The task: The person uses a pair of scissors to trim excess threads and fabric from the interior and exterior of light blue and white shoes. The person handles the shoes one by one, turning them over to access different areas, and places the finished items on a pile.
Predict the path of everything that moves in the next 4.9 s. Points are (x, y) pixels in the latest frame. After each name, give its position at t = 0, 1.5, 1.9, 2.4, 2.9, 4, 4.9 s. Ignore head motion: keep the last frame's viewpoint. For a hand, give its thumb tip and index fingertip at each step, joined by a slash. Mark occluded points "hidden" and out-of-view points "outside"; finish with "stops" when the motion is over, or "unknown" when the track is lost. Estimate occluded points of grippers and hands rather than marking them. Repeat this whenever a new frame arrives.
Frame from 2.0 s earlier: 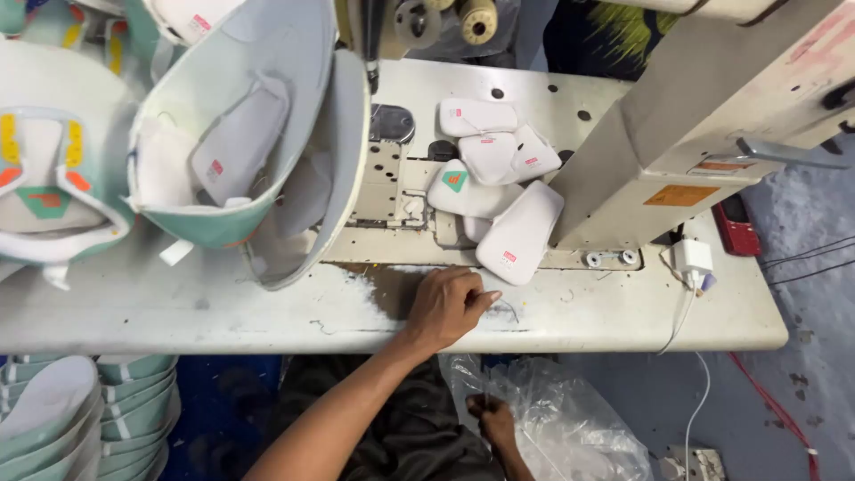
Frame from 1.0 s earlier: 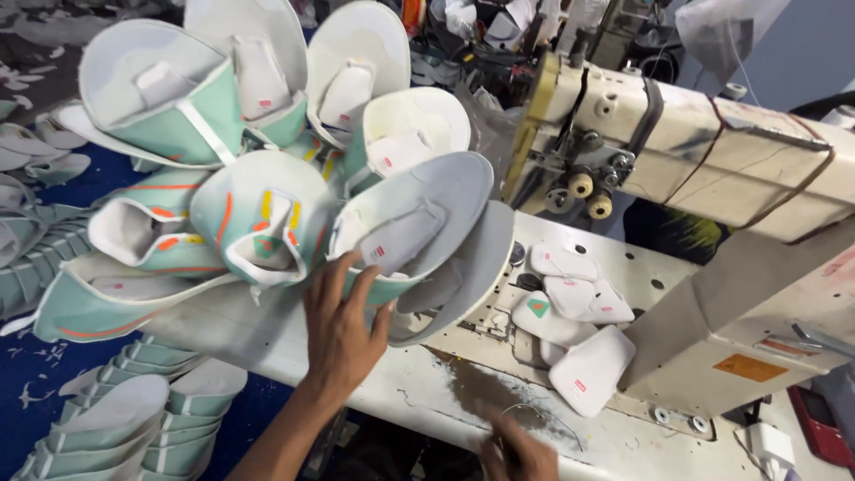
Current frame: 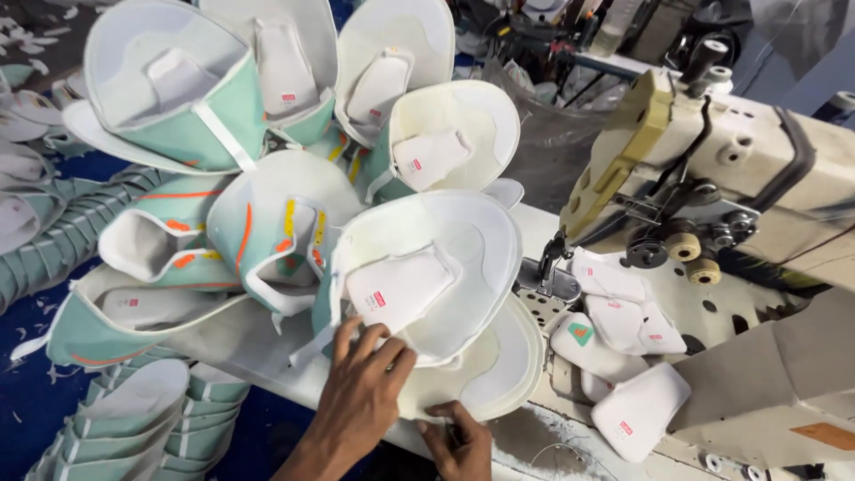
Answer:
light blue and white shoe upper: (478, 367) (453, 388) (484, 386) (487, 392) (473, 398) (464, 385) (462, 389)
light blue and white shoe upper: (418, 278) (436, 237) (442, 242) stops
small black thread scissors: (453, 434) (564, 396) (587, 376) (592, 372) (529, 392) (497, 371) (484, 369)
left hand: (390, 376)/(406, 358) (377, 310)/(403, 288) (453, 408)/(445, 362) (490, 394)/(491, 364) (477, 386)/(473, 367) (461, 353)/(455, 354) (459, 339)/(460, 342)
right hand: (422, 426)/(431, 420) (526, 391)/(527, 379) (549, 376)/(550, 362) (558, 368)/(559, 354) (509, 401)/(524, 368) (496, 378)/(501, 363) (483, 381)/(488, 360)

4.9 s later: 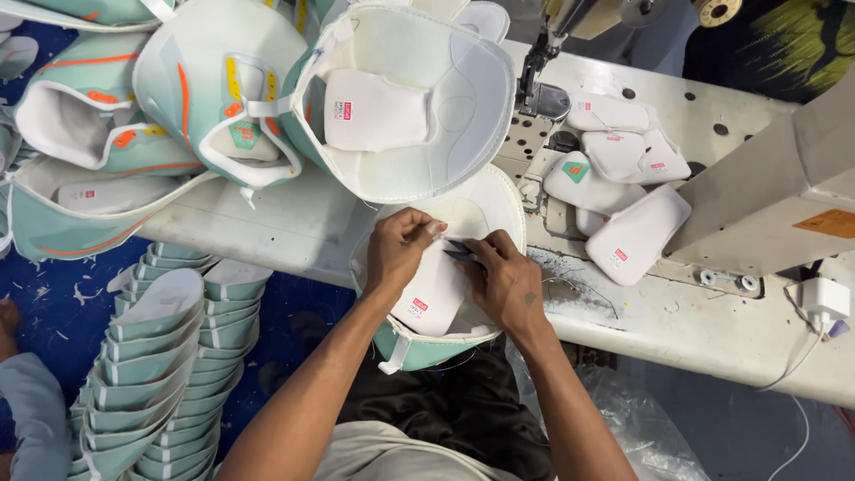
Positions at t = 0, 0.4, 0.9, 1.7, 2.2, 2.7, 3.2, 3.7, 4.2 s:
left hand: (437, 225)/(439, 228) (430, 220)/(435, 226) (431, 219)/(438, 222) (429, 216)/(434, 219) (447, 246)/(436, 243) (441, 233)/(433, 239) stops

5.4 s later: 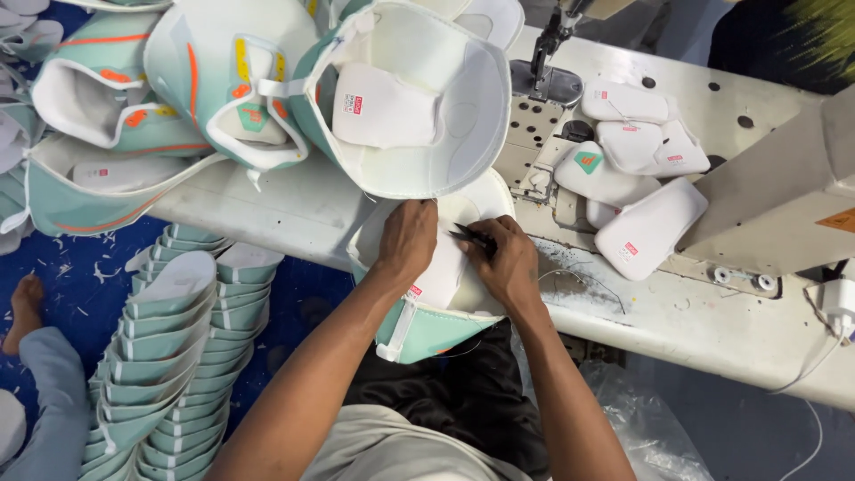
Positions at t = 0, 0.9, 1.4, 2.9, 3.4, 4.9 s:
light blue and white shoe upper: (438, 270) (426, 273) (428, 275) (512, 263) (491, 264) (496, 265)
small black thread scissors: (476, 238) (466, 253) (474, 257) (470, 386) (557, 278) (504, 226)
left hand: (428, 217)/(428, 212) (344, 214)/(347, 210) (374, 253)/(370, 238) (449, 225)/(455, 208) (462, 243)/(450, 227) (471, 216)/(473, 215)
right hand: (464, 244)/(473, 227) (454, 261)/(464, 241) (460, 264)/(472, 243) (479, 367)/(473, 341) (534, 273)/(551, 256) (499, 237)/(504, 222)

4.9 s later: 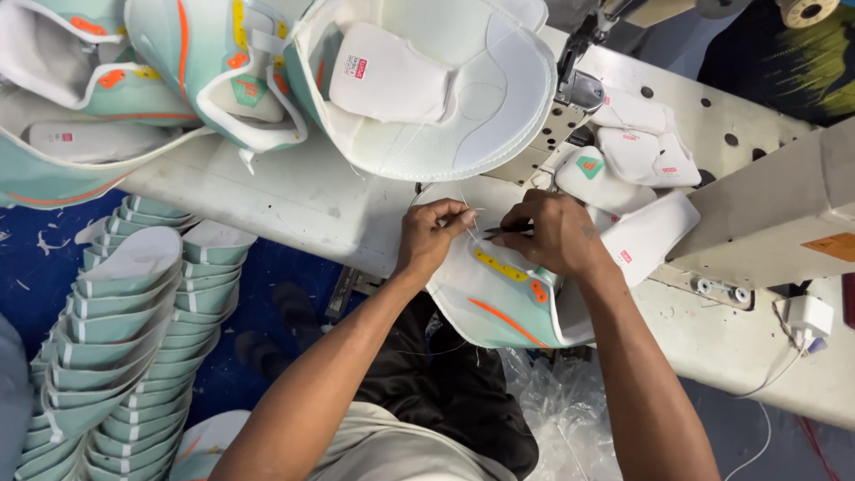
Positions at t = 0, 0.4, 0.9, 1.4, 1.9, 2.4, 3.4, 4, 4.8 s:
light blue and white shoe upper: (494, 270) (494, 270) (505, 267) (570, 284) (568, 271) (531, 280) (529, 283) (506, 258) (453, 282)
small black thread scissors: (508, 231) (495, 240) (570, 319) (596, 320) (618, 320) (638, 321) (655, 320) (664, 301) (605, 249)
left hand: (472, 216)/(473, 215) (474, 217)/(476, 217) (454, 206)/(459, 207) (398, 190)/(395, 180) (490, 257)/(499, 252) (484, 262)/(466, 228) (486, 243)/(468, 203) (436, 273)/(422, 249) (536, 260)/(555, 246)
right hand: (502, 242)/(508, 226) (490, 252)/(495, 234) (535, 320)/(559, 277) (658, 360)/(659, 339) (598, 348)/(566, 337) (603, 311)/(596, 311) (625, 306)/(609, 294) (621, 285)/(615, 294) (586, 243)/(573, 255)

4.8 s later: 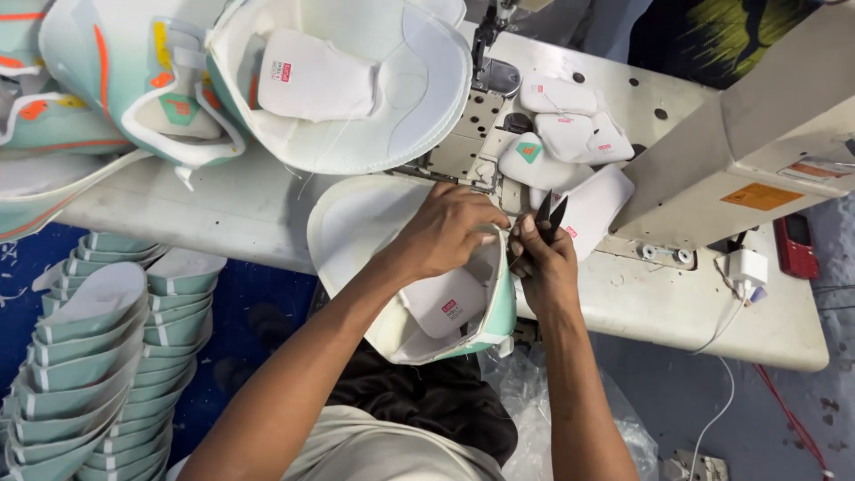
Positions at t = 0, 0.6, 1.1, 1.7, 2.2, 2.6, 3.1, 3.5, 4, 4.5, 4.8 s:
light blue and white shoe upper: (412, 270) (411, 290) (414, 290) (419, 290) (418, 289) (420, 286) (420, 288) (407, 301) (398, 306) (405, 302) (404, 301)
small black thread scissors: (548, 220) (528, 189) (490, 202) (485, 195) (470, 191) (519, 207) (525, 218) (511, 266) (502, 261) (500, 245) (481, 231)
left hand: (487, 239)/(503, 224) (460, 209)/(458, 203) (453, 196)/(448, 195) (449, 191)/(446, 190) (447, 191)/(444, 192) (420, 181)/(429, 177) (427, 198)/(426, 200) (457, 202)/(457, 201) (466, 231)/(466, 225) (453, 217)/(448, 218) (451, 213)/(446, 215)
right hand: (530, 217)/(521, 230) (507, 189)/(494, 197) (483, 209)/(492, 202) (480, 203)/(486, 190) (465, 205)/(473, 191) (501, 215)/(509, 202) (501, 220)/(505, 215) (471, 274)/(501, 246) (466, 262)/(485, 253) (475, 251)/(487, 233) (467, 237)/(479, 225)

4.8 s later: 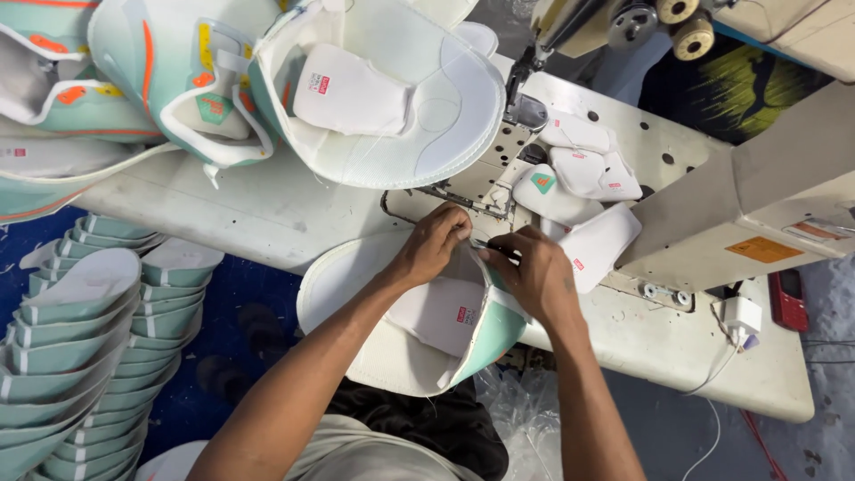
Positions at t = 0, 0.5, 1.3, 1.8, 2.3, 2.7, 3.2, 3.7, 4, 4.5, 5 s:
small black thread scissors: (497, 249) (495, 251) (499, 256) (497, 251) (493, 251) (491, 252) (489, 251) (482, 250) (481, 250) (469, 241) (454, 236)
left hand: (466, 230)/(462, 230) (454, 212)/(457, 213) (421, 225)/(431, 203) (448, 232)/(455, 227) (437, 231)/(439, 225) (433, 236)/(443, 230) (428, 237)/(437, 230) (431, 238)/(435, 233) (434, 236)/(432, 236) (436, 230)/(432, 230) (427, 228)/(431, 225)
right hand: (483, 254)/(494, 243) (484, 263)/(497, 252) (478, 267)/(487, 254) (475, 266)/(485, 252) (472, 266)/(483, 252) (471, 265)/(484, 253) (471, 263)/(483, 252) (466, 263)/(478, 253) (467, 262)/(479, 250) (464, 252)/(472, 234) (464, 232)/(469, 224)

